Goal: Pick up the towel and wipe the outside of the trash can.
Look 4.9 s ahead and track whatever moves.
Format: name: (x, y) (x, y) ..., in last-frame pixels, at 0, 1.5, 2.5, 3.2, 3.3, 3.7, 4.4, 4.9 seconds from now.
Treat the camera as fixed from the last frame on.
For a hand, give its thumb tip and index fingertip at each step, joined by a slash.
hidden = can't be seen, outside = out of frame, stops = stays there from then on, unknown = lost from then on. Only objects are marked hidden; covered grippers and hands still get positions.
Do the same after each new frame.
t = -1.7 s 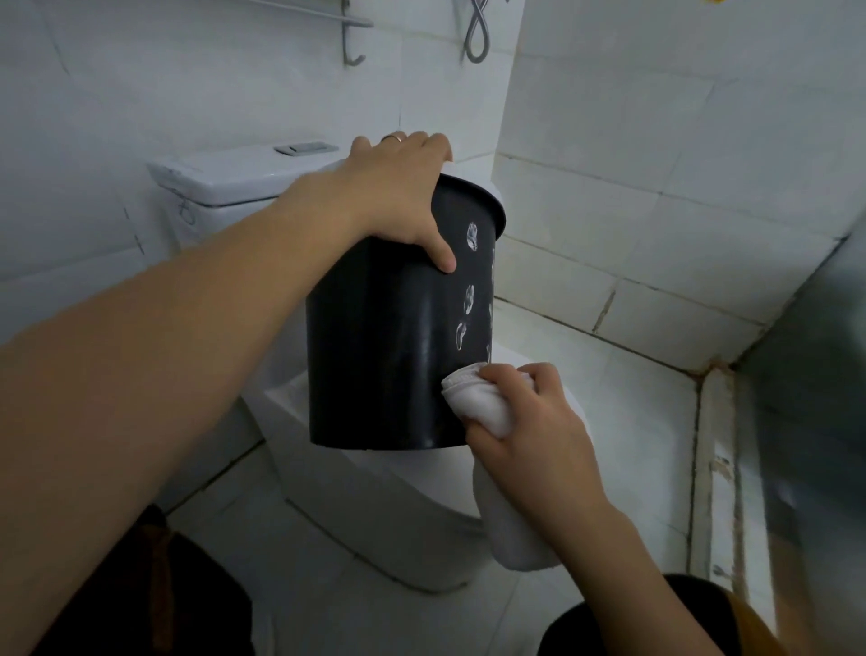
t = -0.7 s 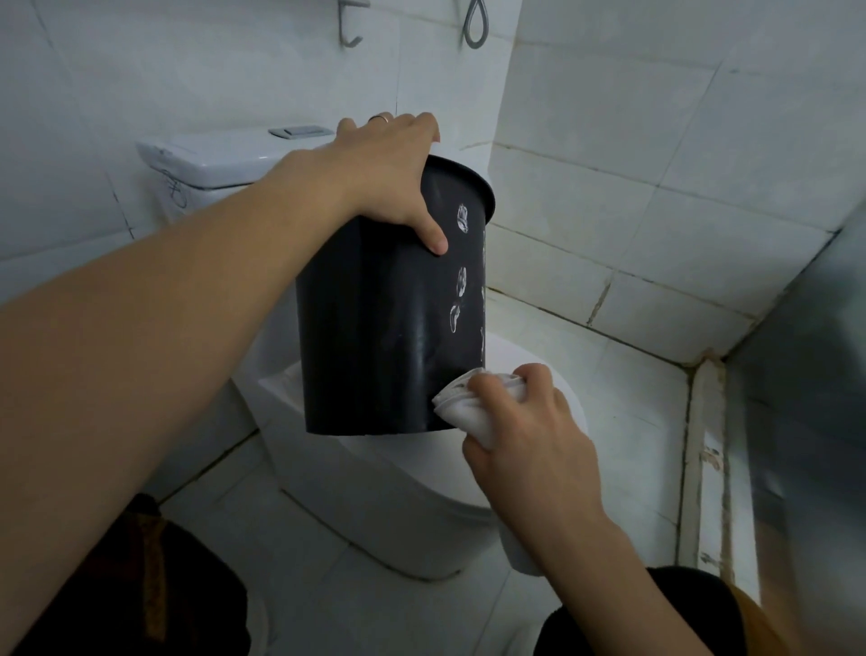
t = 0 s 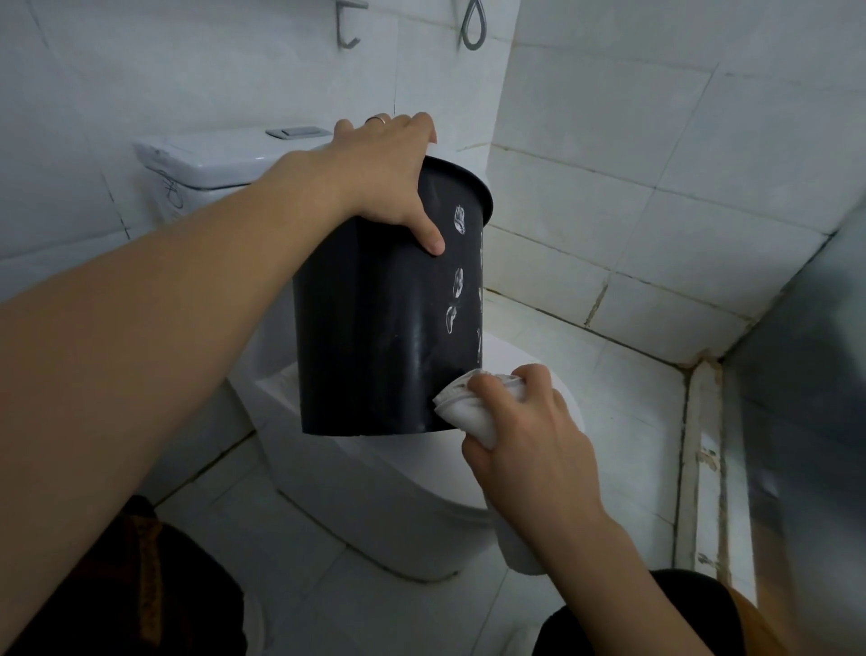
black trash can with white rim: (388, 295) (386, 312) (383, 312) (384, 312) (382, 309) (384, 308) (379, 310) (377, 314)
white towel: (494, 449) (471, 376) (475, 393) (467, 398) (479, 394) (461, 406) (476, 400) (468, 402)
left hand: (446, 253)/(424, 146) (453, 234)/(434, 152) stops
right hand: (477, 445)/(473, 399) (446, 369)/(446, 312) (449, 372)/(453, 323) (443, 374)/(449, 324) (456, 362)/(460, 316) (435, 375)/(438, 328) (449, 369)/(451, 325) (441, 367)/(447, 321)

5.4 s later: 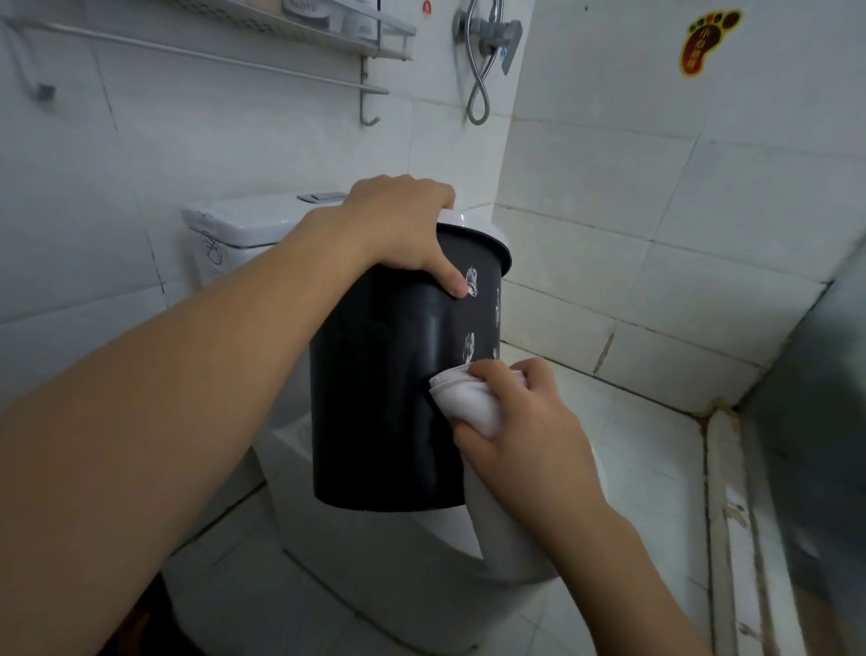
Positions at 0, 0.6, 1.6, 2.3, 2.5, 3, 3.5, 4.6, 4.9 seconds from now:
white towel: (487, 456) (486, 454) (516, 422) (509, 406) (533, 406) (514, 428) (510, 425) (528, 363) (510, 368)
left hand: (474, 292)/(447, 209) (471, 294)/(445, 223) (478, 294)/(458, 220) (476, 297)/(455, 228) (474, 297)/(453, 225) (475, 295)/(456, 219) (472, 294)/(454, 218) (459, 253)/(460, 221) (457, 255)/(454, 222)
right hand: (461, 419)/(465, 375) (459, 419)/(461, 371) (493, 382)/(493, 347) (488, 368)/(486, 332) (512, 359)/(513, 333) (492, 391)/(485, 353) (488, 388)/(482, 350) (501, 312)/(498, 280) (488, 328)/(486, 290)

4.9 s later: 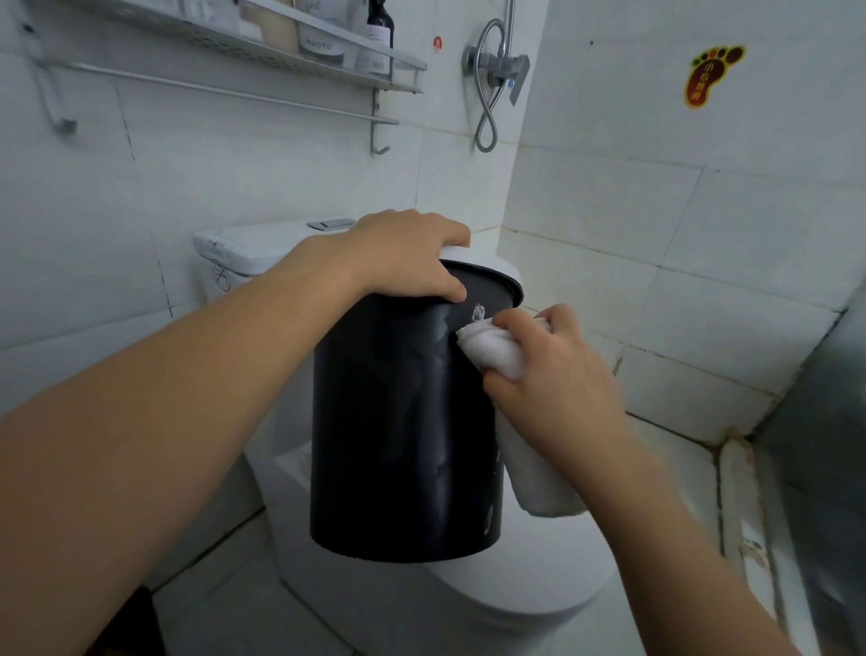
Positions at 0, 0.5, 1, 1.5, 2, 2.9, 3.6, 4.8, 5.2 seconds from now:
black trash can with white rim: (410, 402) (412, 402) (412, 403) (424, 395) (432, 392) (440, 399) (441, 400) (464, 392) (462, 396)
white towel: (518, 406) (518, 390) (526, 383) (533, 403) (538, 415) (555, 377) (560, 376) (562, 377) (589, 373)
left hand: (465, 289)/(462, 255) (476, 292)/(475, 262) (476, 294)/(473, 266) (481, 289)/(474, 264) (485, 289)/(480, 264) (500, 295)/(496, 270) (497, 294)/(495, 269) (475, 293)/(506, 258) (511, 271)/(528, 262)
right hand: (496, 363)/(494, 325) (498, 349)/(496, 312) (503, 336)/(502, 302) (510, 359)/(505, 322) (511, 374)/(505, 333) (535, 332)/(532, 296) (545, 328)/(546, 297) (547, 325)/(549, 294) (576, 316)/(578, 282)

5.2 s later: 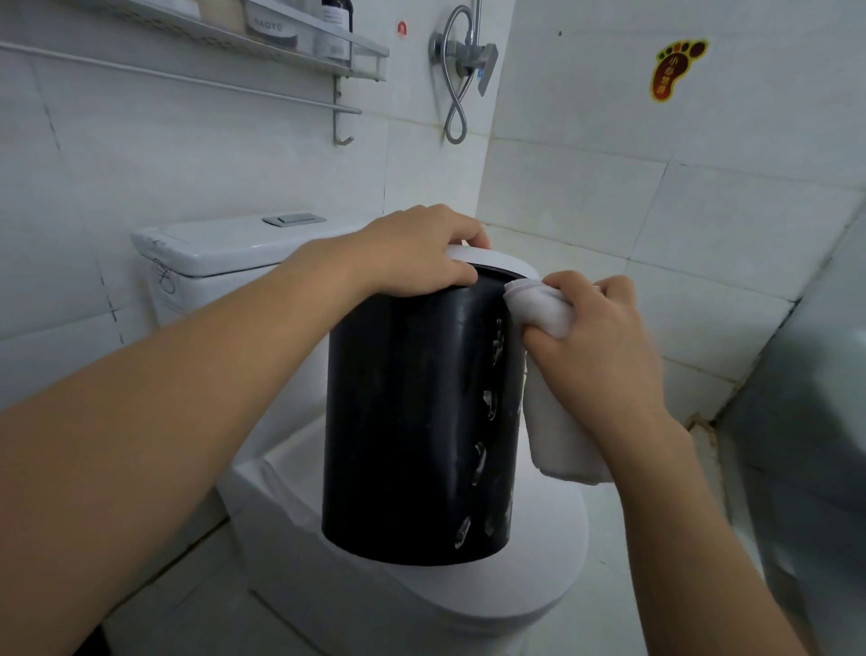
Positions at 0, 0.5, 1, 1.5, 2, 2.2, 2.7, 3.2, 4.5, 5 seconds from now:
white towel: (552, 375) (528, 394) (533, 392) (533, 384) (528, 377) (522, 402) (520, 375) (521, 370) (522, 407) (521, 392)
left hand: (472, 270)/(490, 260) (465, 277)/(489, 259) (467, 280)/(495, 262) (467, 284)/(495, 265) (461, 284)/(492, 266) (458, 282)/(487, 264) (457, 281)/(490, 265) (461, 284)/(492, 269) (447, 276)/(475, 258) (448, 277)/(479, 259)
right hand: (538, 317)/(540, 281) (511, 341)/(513, 309) (515, 344)/(515, 309) (516, 334)/(521, 302) (512, 330)/(514, 299) (504, 360)/(504, 327) (507, 329)/(509, 297) (506, 320)/(509, 288) (505, 366)/(506, 333) (504, 346)/(509, 313)

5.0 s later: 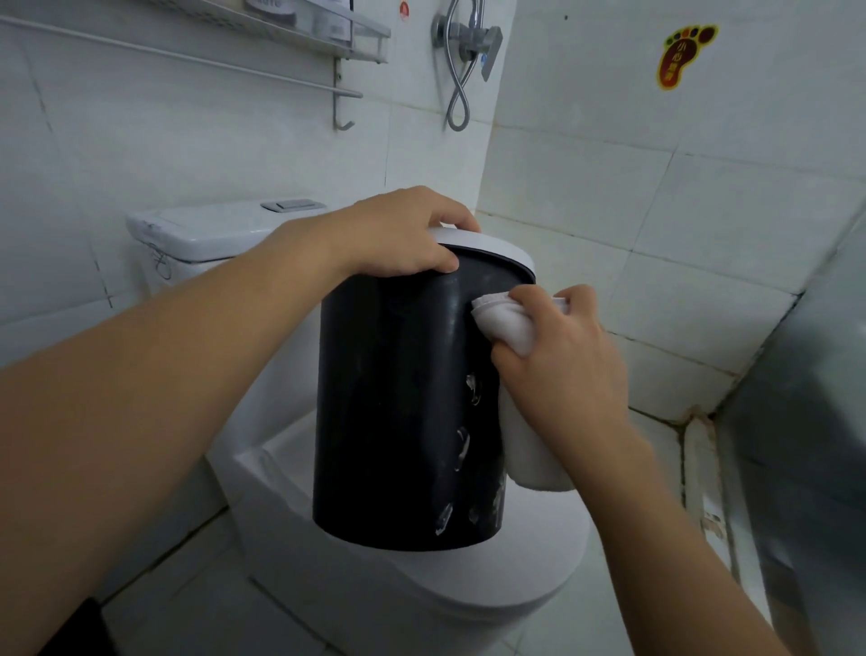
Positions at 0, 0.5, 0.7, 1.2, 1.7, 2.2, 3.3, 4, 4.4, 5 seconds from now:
black trash can with white rim: (415, 387) (418, 379) (418, 378) (414, 375) (418, 376) (416, 375) (414, 371) (417, 371) (417, 362) (412, 364)
white towel: (524, 381) (537, 402) (520, 406) (514, 417) (520, 435) (512, 442) (508, 424) (505, 422) (514, 430) (516, 459)
left hand: (450, 264)/(482, 246) (467, 305)/(484, 230) (464, 301)/(484, 226) (454, 299)/(473, 223) (462, 299)/(482, 222) (460, 297)/(476, 224) (460, 296)/(473, 224) (464, 297)/(478, 222) (464, 325)/(464, 219) (457, 321)/(458, 217)
right hand: (507, 335)/(513, 301) (517, 346)/(521, 313) (498, 358)/(499, 325) (493, 379)/(491, 345) (495, 390)/(493, 356) (492, 402)/(487, 370) (493, 384)/(489, 352) (484, 383)/(479, 344) (485, 380)/(487, 343) (486, 407)/(489, 373)

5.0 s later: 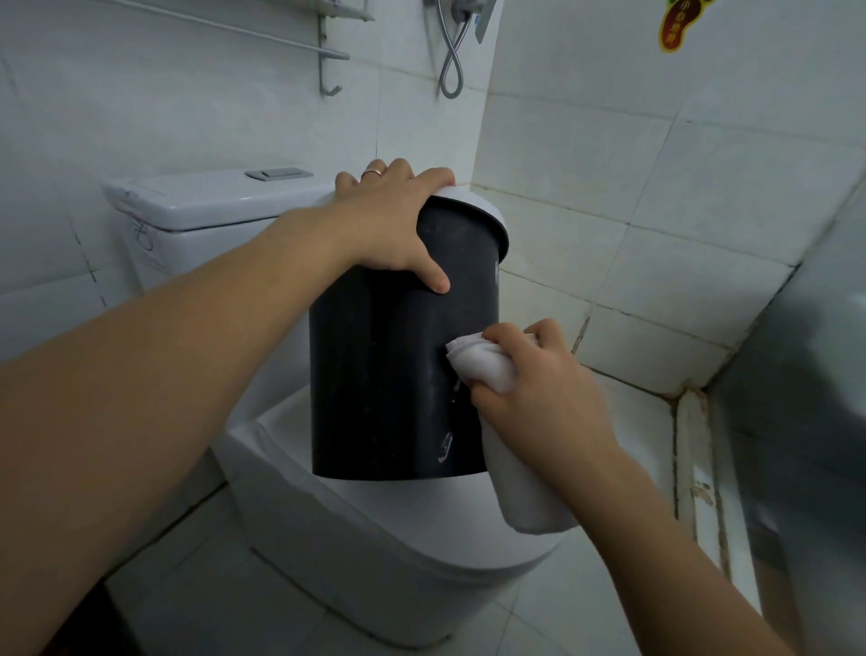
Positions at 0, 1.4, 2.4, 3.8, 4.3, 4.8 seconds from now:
white towel: (509, 425) (487, 400) (511, 421) (521, 459) (508, 459) (501, 482)
left hand: (449, 288)/(450, 181) (463, 291)/(465, 189) (455, 287)/(454, 183) (446, 305)/(421, 186) (452, 307)/(431, 188) (453, 308)/(432, 189)
right hand: (478, 374)/(481, 340) (463, 361)/(465, 331) (490, 387)/(489, 358) (480, 405)/(479, 369) (477, 419)/(478, 385) (468, 451)/(467, 412)

